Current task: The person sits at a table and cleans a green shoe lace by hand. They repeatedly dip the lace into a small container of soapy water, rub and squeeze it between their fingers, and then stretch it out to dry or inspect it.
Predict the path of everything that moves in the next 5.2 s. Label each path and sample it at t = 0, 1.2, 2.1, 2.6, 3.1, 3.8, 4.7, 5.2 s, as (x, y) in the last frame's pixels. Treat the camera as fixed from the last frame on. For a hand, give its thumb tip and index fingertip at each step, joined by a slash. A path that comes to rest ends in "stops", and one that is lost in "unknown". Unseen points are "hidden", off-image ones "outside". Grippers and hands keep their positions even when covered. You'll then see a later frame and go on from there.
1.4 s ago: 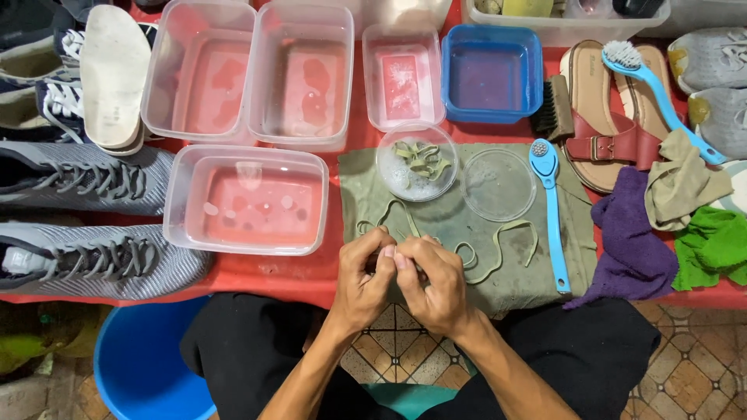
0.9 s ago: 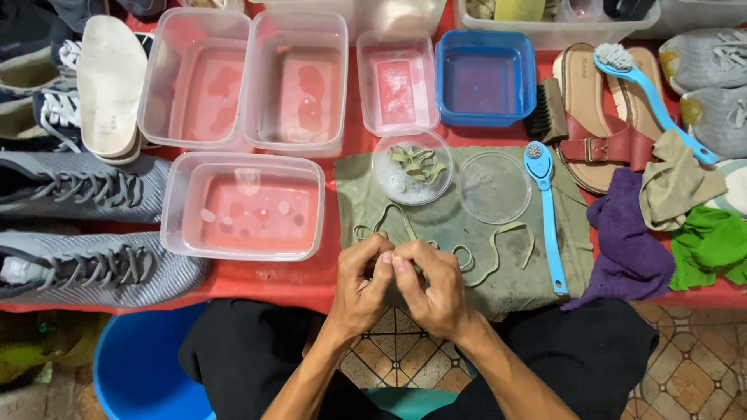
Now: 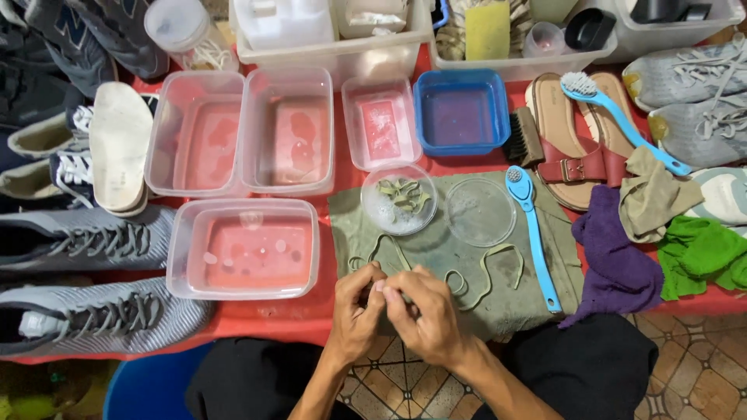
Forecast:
green shoelace: (403, 264) (392, 280) (399, 277) (410, 269) (428, 258) (419, 271) (419, 260) (412, 265)
left hand: (384, 284)/(381, 301) (384, 283)/(382, 304) (379, 269)/(389, 288) (388, 269)/(394, 280) (370, 257)/(370, 284) (381, 275)/(386, 292) (361, 277)/(360, 275) (315, 294)/(318, 298)
right hand: (386, 296)/(380, 302) (394, 286)/(397, 297) (403, 273)/(409, 289) (422, 255)/(428, 276) (509, 223)/(514, 255) (462, 267)/(467, 284) (536, 221)/(550, 224) (607, 210)/(611, 206)

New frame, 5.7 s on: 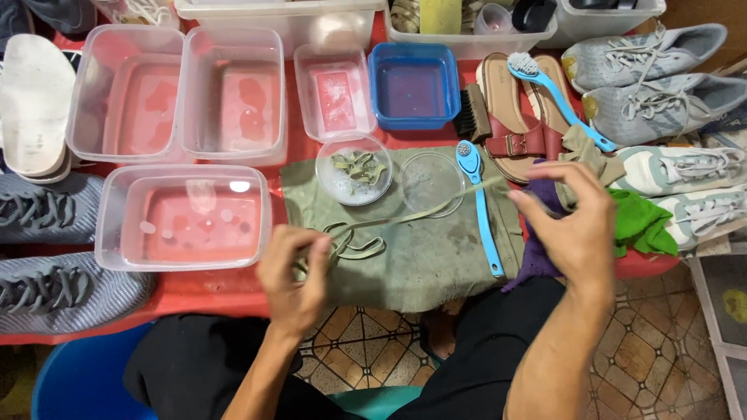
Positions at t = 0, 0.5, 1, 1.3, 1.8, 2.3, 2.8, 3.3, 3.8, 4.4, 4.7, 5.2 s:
green shoelace: (373, 224) (363, 247) (370, 233) (361, 246) (363, 245) (369, 230) (371, 200) (379, 176) (368, 173) (357, 244) (366, 238) (362, 237)
left hand: (326, 240)/(325, 241) (336, 237)/(342, 240) (343, 239)/(346, 244) (342, 239)/(346, 244) (356, 247)/(356, 243) (358, 251)/(350, 243) (346, 250)/(340, 240) (334, 248)/(331, 235) (340, 246)/(339, 238) (350, 254)/(348, 237) (354, 251)/(357, 244) (351, 240)/(360, 249)
right hand: (514, 193)/(528, 176) (382, 245)/(373, 254) (385, 245)/(379, 233) (372, 245)/(368, 248) (367, 249)/(366, 248) (375, 231)/(376, 224) (420, 115)/(419, 110) (413, 90)/(409, 87) (415, 82)/(415, 81) (367, 233)/(365, 234) (383, 225)/(380, 222) (370, 230)/(372, 237)

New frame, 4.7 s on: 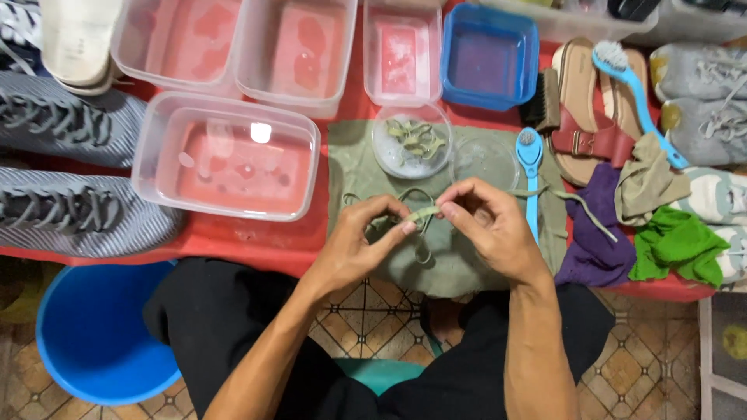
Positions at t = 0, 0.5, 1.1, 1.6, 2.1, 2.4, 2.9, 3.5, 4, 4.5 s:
green shoelace: (425, 215) (419, 213) (404, 221) (400, 218) (399, 216) (397, 225) (395, 223) (403, 210) (399, 216) (396, 220)
left hand: (412, 226)/(414, 219) (409, 214)/(415, 226) (401, 216)/(401, 228) (394, 218)/(398, 232) (395, 223)/(397, 237) (392, 222)/(394, 234) (393, 222)/(395, 236) (389, 205)/(394, 219) (392, 211)/(392, 231) (391, 218)/(386, 239)
right hand: (445, 204)/(440, 200) (429, 207)/(428, 215) (407, 213)/(400, 221) (406, 215)/(395, 221) (405, 209)/(396, 215) (402, 215)/(389, 224) (402, 221)/(388, 231) (416, 201)/(405, 212) (406, 207)/(407, 220) (405, 210)/(392, 220)

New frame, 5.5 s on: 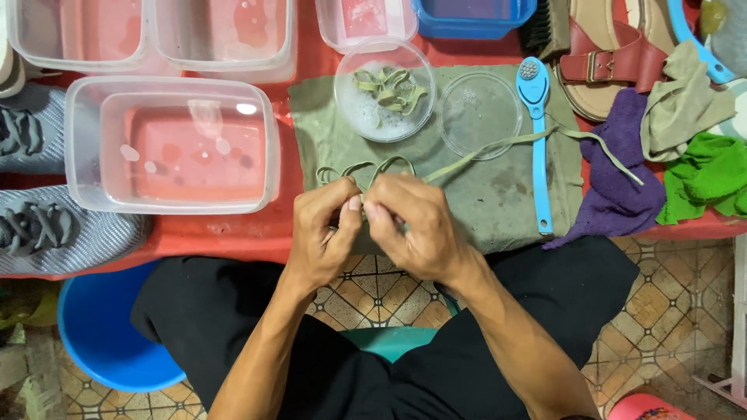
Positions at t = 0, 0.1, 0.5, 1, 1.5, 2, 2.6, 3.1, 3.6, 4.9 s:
right hand: (370, 203)/(362, 220) (372, 199)/(364, 214) (367, 208)/(363, 225) (366, 209)/(366, 222) (367, 207)/(356, 223) (371, 199)/(369, 218) (367, 189)/(366, 208) (366, 190)/(365, 210) (363, 194)/(367, 213) (356, 193)/(358, 215)

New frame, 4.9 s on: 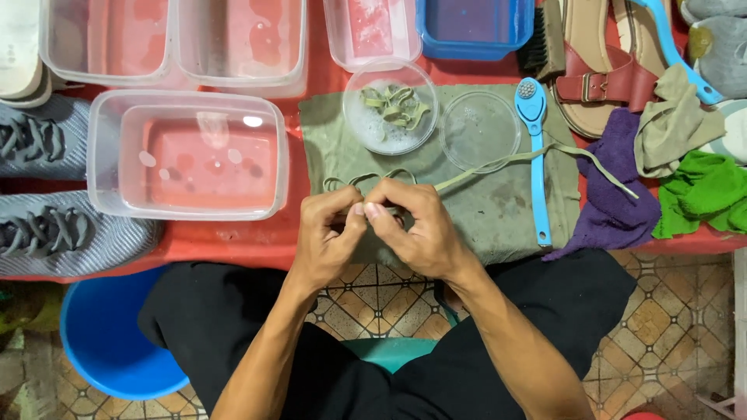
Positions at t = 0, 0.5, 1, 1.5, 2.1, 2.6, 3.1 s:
right hand: (365, 202)/(366, 223) (365, 207)/(368, 226) (368, 204)/(367, 225) (368, 204)/(365, 221) (376, 193)/(380, 212) (384, 188)/(390, 210) (375, 200)/(386, 221)

